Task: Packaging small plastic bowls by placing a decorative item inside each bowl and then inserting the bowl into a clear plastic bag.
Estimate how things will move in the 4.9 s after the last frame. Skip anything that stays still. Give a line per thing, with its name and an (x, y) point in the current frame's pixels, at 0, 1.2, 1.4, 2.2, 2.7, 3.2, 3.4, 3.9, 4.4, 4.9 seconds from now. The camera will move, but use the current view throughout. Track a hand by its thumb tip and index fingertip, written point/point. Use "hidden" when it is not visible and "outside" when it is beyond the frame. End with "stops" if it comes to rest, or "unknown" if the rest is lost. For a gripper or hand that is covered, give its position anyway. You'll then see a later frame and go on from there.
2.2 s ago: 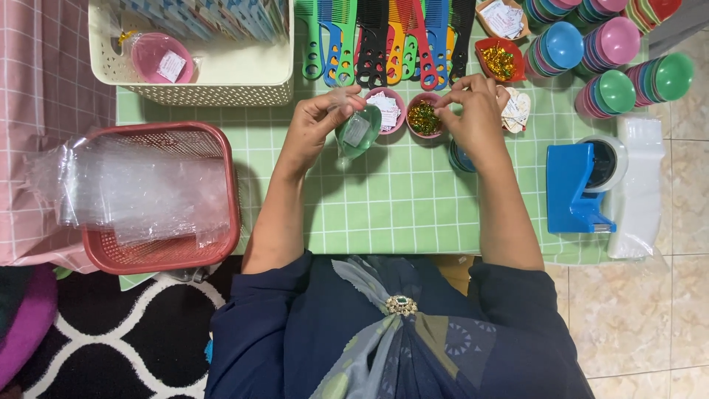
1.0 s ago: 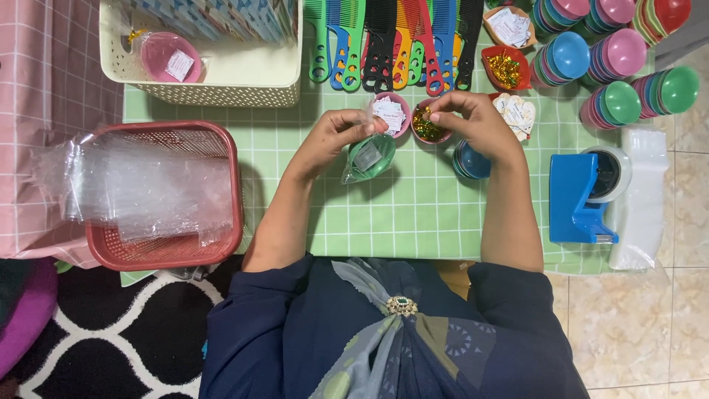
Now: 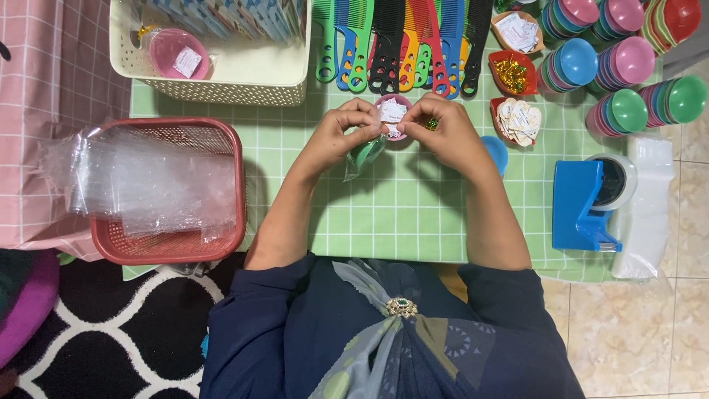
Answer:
green bowl in clear bag: (364, 154) (370, 158) (372, 159) (388, 145) (389, 152) (379, 142) (379, 150) (377, 152) (373, 167) (368, 160)
gold twist tie: (393, 129) (378, 135) (380, 135) (392, 124) (395, 127) (381, 117) (375, 118) (369, 120) (356, 145) (352, 142)
left hand: (381, 132)/(379, 137) (378, 138)/(379, 141) (380, 140)/(382, 143) (381, 125)/(387, 123) (388, 132)/(395, 129) (376, 121)/(378, 114) (372, 116)/(373, 112) (363, 112)/(359, 100) (349, 131)/(351, 130) (342, 134)/(345, 134)
right hand: (401, 127)/(404, 126) (383, 143)/(393, 138) (384, 143)/(394, 140) (397, 127)/(398, 123) (396, 123)/(395, 116) (390, 122)/(385, 116) (381, 129)/(376, 118) (386, 128)/(372, 121) (375, 145)/(361, 145) (350, 201)/(354, 157)

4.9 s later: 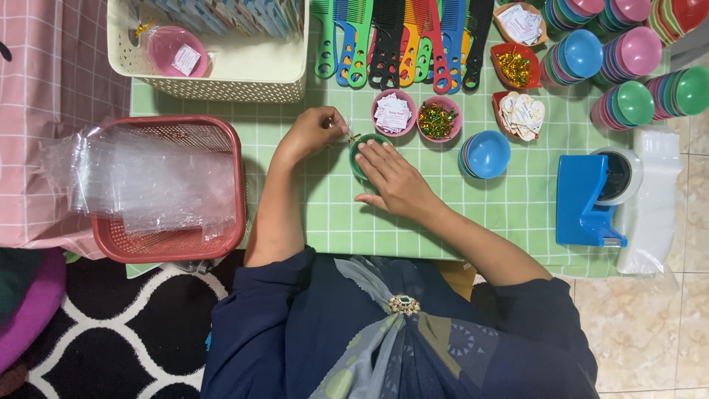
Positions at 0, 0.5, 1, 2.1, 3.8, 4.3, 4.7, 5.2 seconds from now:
green bowl in clear bag: (369, 156) (370, 157) (371, 157) (377, 170) hidden (222, 56) stops
gold twist tie: (353, 139) (353, 140) (356, 139) (360, 147) hidden (194, 31) stops
left hand: (343, 131)/(346, 131) (342, 133)/(346, 132) (353, 144)/(345, 132) (360, 149)/(358, 145) unknown
right hand: (351, 198)/(355, 154) (351, 201)/(354, 160) (352, 202)/(355, 162) (377, 191)/(384, 157) (403, 181)/(408, 158) (400, 177)/(404, 159) (400, 174)/(402, 162) (403, 171)/(406, 164)

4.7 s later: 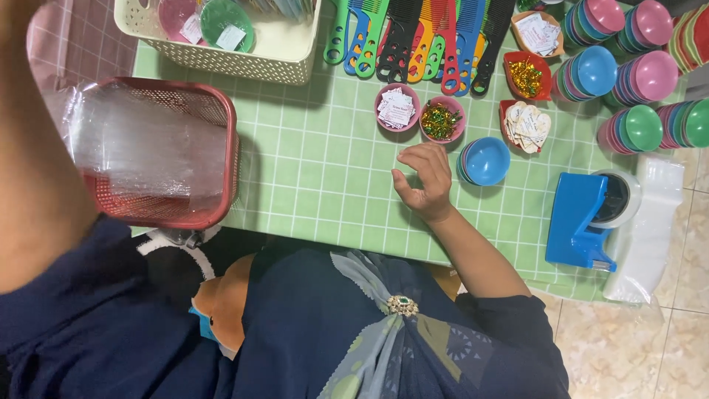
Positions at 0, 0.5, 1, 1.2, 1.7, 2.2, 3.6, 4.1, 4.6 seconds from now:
clear plastic bag: hidden hidden (142, 150) (143, 150) (372, 193) (389, 169) (382, 167) (371, 160) (357, 148)
small blue bowl: (487, 161) (487, 161) (487, 161) (487, 161) (486, 163) (484, 165) (399, 119) (381, 115) (360, 97)
right hand: (393, 170)/(397, 158) (397, 167)/(400, 161) (405, 161)/(407, 156) (458, 141)/(457, 139) (496, 145)/(502, 137) (498, 152)/(500, 144) (420, 105)/(421, 99) (399, 96)/(394, 91) (405, 115)/(411, 105)

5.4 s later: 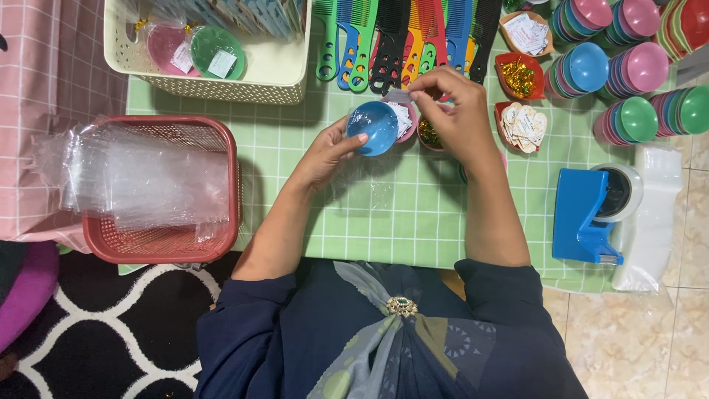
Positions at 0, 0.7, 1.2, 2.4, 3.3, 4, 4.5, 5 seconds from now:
clear plastic bag: (368, 168) (368, 173) (368, 179) (368, 119) (374, 118) (371, 124) (363, 107) (377, 108)
small blue bowl: (372, 129) (373, 127) (372, 141) (379, 109) (369, 125) (356, 136) (344, 129) (364, 133)
small white paper label: (399, 98) (370, 123) (372, 139) (378, 106) (367, 124) (357, 136) (346, 125) (362, 130)
left hand: (366, 138)/(370, 114) (369, 136)/(375, 119) (367, 138)/(374, 123) (358, 128)/(366, 105) (365, 132)/(367, 114) (360, 125)/(367, 107) (340, 120)/(347, 94) (334, 129)/(336, 97)
right hand: (413, 93)/(409, 92) (380, 116)/(379, 114) (379, 124)/(382, 122) (399, 94)/(407, 93) (390, 111)/(391, 103) (390, 120)/(392, 114) (425, 82)/(431, 62) (411, 88)/(416, 83)

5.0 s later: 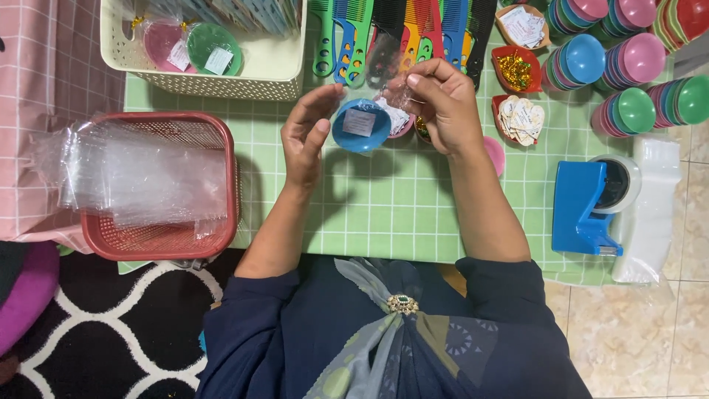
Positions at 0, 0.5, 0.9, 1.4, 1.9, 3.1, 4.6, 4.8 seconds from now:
clear plastic bag: (374, 100) (385, 139) (396, 150) (400, 157) (395, 161) (407, 169) (390, 170) (390, 171)
small blue bowl: (361, 125) (380, 160) (393, 167) (401, 170) (394, 171) (406, 175) (390, 175) (390, 175)
small white paper label: (359, 122) (383, 158) (392, 164) (400, 168) (393, 164) hidden hidden hidden
left hand: (331, 121)/(333, 88) (360, 123)/(363, 108) (364, 126)/(374, 122) (377, 132)/(377, 128) (374, 133)/(371, 135) (393, 160)/(389, 147) (385, 146)/(391, 150) (387, 147)/(392, 153)
right hand: (407, 79)/(413, 74) (407, 117)/(410, 108) (438, 109)/(437, 104) (406, 138)/(418, 138) (394, 150)/(408, 131) (397, 153)/(390, 141) (401, 155)/(398, 155) (398, 160)/(396, 155)

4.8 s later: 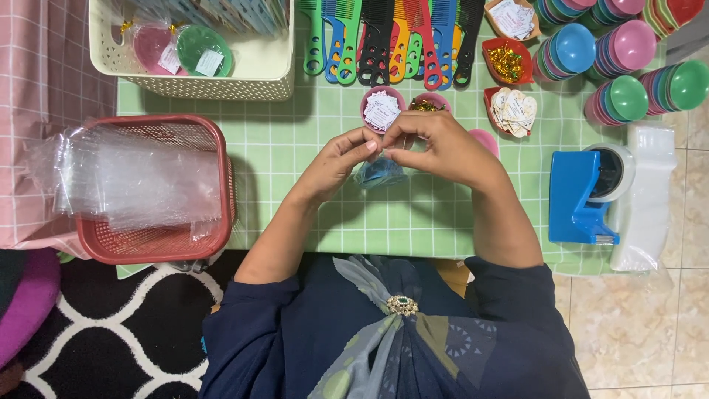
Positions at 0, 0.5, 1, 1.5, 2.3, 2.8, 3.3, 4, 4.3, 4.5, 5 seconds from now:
left hand: (376, 143)/(382, 149) (379, 146)/(383, 147) (378, 160)/(376, 151) (366, 148)/(368, 148) (364, 146)/(365, 144) (369, 150)/(369, 149) (371, 156)/(374, 151) (372, 159)/(373, 155) (373, 159)/(374, 158) (372, 156)/(371, 156) (372, 153)/(373, 155)
right hand: (387, 155)/(385, 150) (385, 148)/(380, 147) (387, 149)/(380, 150) (383, 162)/(376, 144) (377, 153)/(371, 140) (379, 156)/(375, 146) (385, 154)/(377, 146) (386, 159)/(386, 139) (390, 159)/(382, 152) stops

